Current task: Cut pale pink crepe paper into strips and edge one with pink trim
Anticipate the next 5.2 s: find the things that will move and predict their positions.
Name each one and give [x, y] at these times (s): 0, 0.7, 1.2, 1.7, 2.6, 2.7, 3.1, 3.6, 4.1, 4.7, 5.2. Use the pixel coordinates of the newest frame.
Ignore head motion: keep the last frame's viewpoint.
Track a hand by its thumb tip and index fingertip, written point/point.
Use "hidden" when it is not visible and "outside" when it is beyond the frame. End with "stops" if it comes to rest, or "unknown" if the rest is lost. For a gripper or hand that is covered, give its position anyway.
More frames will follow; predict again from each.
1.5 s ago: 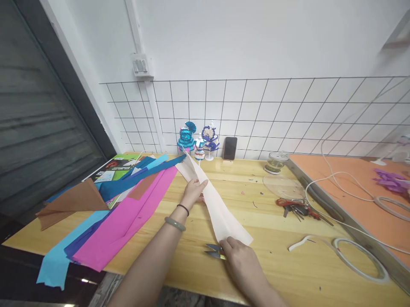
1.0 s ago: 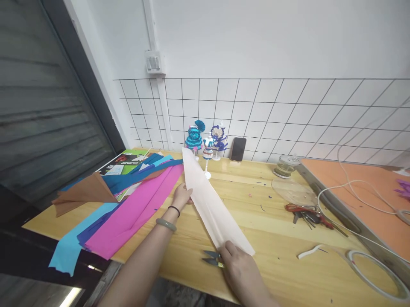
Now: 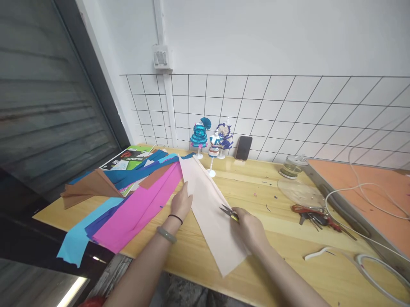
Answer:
pale pink crepe paper sheet: [211, 214] [215, 210] [216, 211] [219, 212] [216, 207] [216, 207] [215, 208] [215, 208] hidden hidden hidden
black and yellow thread snips: [233, 214] [232, 176] [270, 196] [280, 270] [247, 263] [245, 261] [244, 260] [244, 260] [243, 260] [242, 258] [240, 254]
left hand: [191, 195]/[187, 182] [194, 195]/[191, 192] [205, 202]/[201, 194] [219, 221]/[214, 199] [226, 245]/[226, 211] stops
right hand: [236, 218]/[231, 212] [228, 182]/[230, 182] [262, 198]/[263, 203] [282, 268]/[279, 280] [246, 255]/[246, 281] [244, 253]/[245, 277] [242, 253]/[245, 276] [241, 254]/[245, 275] [242, 253]/[245, 274] [240, 251]/[243, 271] [239, 247]/[241, 266]

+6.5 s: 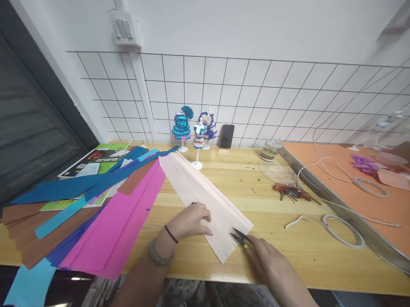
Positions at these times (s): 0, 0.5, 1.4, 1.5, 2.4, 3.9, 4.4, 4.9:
black and yellow thread snips: [243, 239] [241, 245] [228, 231] [228, 230] [227, 230] [223, 226] [222, 224] [219, 221]
left hand: [214, 236]/[210, 224] [207, 239]/[212, 228] [206, 231]/[208, 235] [206, 231]/[209, 234] stops
right hand: [248, 251]/[244, 239] [248, 258]/[244, 244] [245, 248]/[230, 232] [245, 249]/[229, 230] [246, 253]/[227, 232] [240, 245]/[225, 228] [239, 244]/[223, 225] [236, 240]/[221, 223]

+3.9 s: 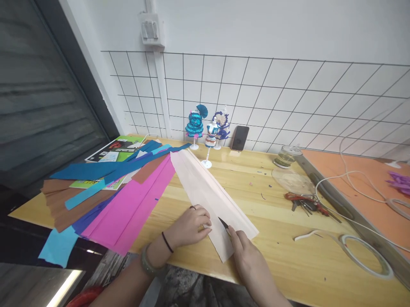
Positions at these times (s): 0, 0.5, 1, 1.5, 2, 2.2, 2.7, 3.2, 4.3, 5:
black and yellow thread snips: [226, 226] [225, 224] [223, 221] [222, 219] [219, 215] [219, 215] [217, 213] [216, 212] stops
left hand: [211, 230]/[211, 229] [210, 229]/[211, 228] [210, 229]/[211, 228] [209, 228]/[211, 228] [209, 230]/[211, 228] [210, 229]/[211, 228] [209, 229]/[211, 229] [209, 230]/[211, 229] [210, 220]/[203, 195] [211, 219]/[203, 196]
right hand: [241, 248]/[228, 228] [241, 246]/[226, 225] [238, 242]/[224, 223] [237, 240]/[225, 221] [233, 234]/[221, 217] [232, 234]/[221, 217] [230, 230]/[220, 214] [231, 231]/[219, 213] stops

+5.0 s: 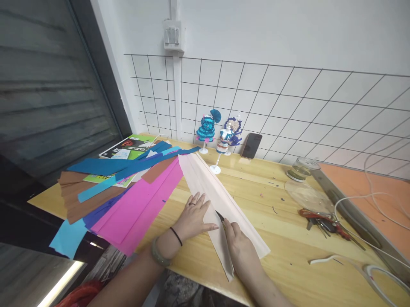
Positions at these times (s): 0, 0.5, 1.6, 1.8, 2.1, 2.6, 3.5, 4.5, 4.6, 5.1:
black and yellow thread snips: [222, 218] [220, 214] [217, 210] [217, 210] [218, 212] [216, 208] [214, 205] [213, 203] stops
right hand: [238, 242]/[225, 221] [233, 235]/[223, 216] [226, 226]/[219, 211] [226, 227]/[219, 212] [226, 228]/[219, 213] [225, 224]/[218, 210] [222, 220]/[217, 207] [222, 218]/[216, 205] stops

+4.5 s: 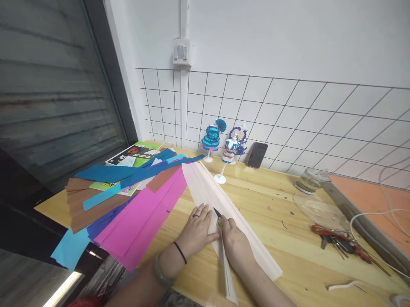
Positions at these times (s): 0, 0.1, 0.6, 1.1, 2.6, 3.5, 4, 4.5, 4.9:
pale pink crepe paper sheet: [223, 215] [223, 215] [223, 214] [222, 213] [249, 235] [246, 231] [245, 230] [244, 229] [243, 226]
black and yellow thread snips: [219, 215] [219, 216] [219, 214] [217, 213] [265, 239] [261, 247] [246, 233] [243, 231] [242, 231]
left hand: [220, 237]/[214, 212] [220, 237]/[214, 213] [219, 237]/[215, 213] [217, 236]/[215, 213] [236, 250]/[235, 234] [227, 234]/[228, 238] [229, 238]/[227, 240] stops
right hand: [229, 232]/[222, 218] [229, 232]/[222, 218] [229, 231]/[221, 216] [227, 229]/[220, 214] [278, 255]/[266, 240] [269, 258]/[260, 246] [254, 244]/[248, 233] [252, 244]/[244, 232] [252, 246]/[243, 233]

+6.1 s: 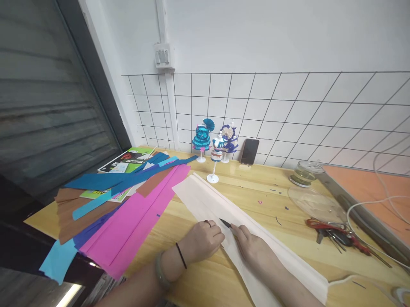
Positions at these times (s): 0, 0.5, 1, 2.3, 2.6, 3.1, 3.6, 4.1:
pale pink crepe paper sheet: [233, 223] [232, 223] [233, 222] [229, 218] [229, 219] [229, 220] [227, 218] [226, 218]
black and yellow thread snips: [229, 225] [230, 226] [228, 225] [224, 220] [224, 221] [225, 221] [221, 217] [220, 218]
left hand: [220, 241]/[217, 244] [220, 241]/[218, 243] [220, 241]/[217, 243] [205, 225]/[213, 227] stops
right hand: [246, 241]/[231, 228] [246, 242]/[232, 227] [245, 241]/[230, 227] [240, 235]/[227, 222] [240, 236]/[226, 222] [239, 236]/[226, 224] [236, 232]/[223, 219] [236, 233]/[223, 219]

